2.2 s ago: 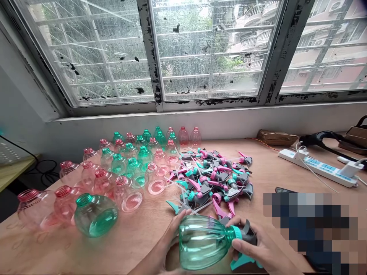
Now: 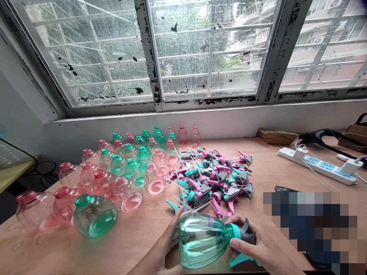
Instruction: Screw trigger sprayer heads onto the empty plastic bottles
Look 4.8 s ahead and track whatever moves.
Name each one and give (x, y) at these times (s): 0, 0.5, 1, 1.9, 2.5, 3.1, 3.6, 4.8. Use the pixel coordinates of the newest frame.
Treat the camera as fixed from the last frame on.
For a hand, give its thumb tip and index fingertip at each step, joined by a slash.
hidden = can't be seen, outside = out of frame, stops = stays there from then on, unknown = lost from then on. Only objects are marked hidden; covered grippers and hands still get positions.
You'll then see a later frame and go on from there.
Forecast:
left hand: (191, 269)/(185, 209) outside/(184, 210) outside/(188, 212) outside/(187, 211) (191, 270)/(187, 212) outside/(185, 210) outside/(185, 212) outside/(185, 211)

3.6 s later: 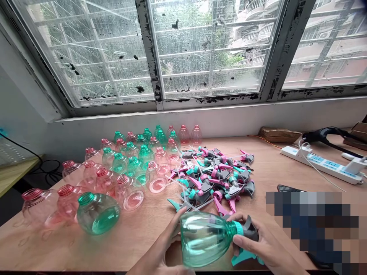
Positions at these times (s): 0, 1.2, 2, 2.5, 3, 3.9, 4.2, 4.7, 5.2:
left hand: (192, 273)/(187, 209) outside/(187, 209) outside/(185, 208) outside/(184, 208) outside/(185, 209) outside/(188, 211) outside/(185, 208) stops

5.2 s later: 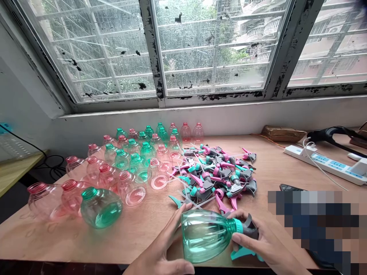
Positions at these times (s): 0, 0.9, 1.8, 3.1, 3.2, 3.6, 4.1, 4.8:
left hand: (193, 274)/(187, 206) (192, 271)/(184, 203) outside/(187, 205) (191, 261)/(187, 204) (192, 269)/(185, 203) (192, 265)/(184, 204) (190, 259)/(184, 203) (191, 261)/(184, 204)

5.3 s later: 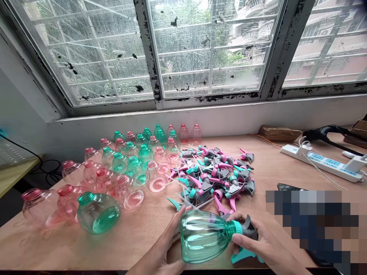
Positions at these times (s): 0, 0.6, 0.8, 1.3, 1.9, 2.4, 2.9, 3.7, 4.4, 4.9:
left hand: (190, 263)/(185, 208) outside/(184, 207) (192, 263)/(184, 206) (189, 263)/(183, 206) outside/(185, 206) outside/(184, 207) (190, 263)/(185, 208) (190, 262)/(186, 208) outside/(184, 206) (192, 269)/(184, 205)

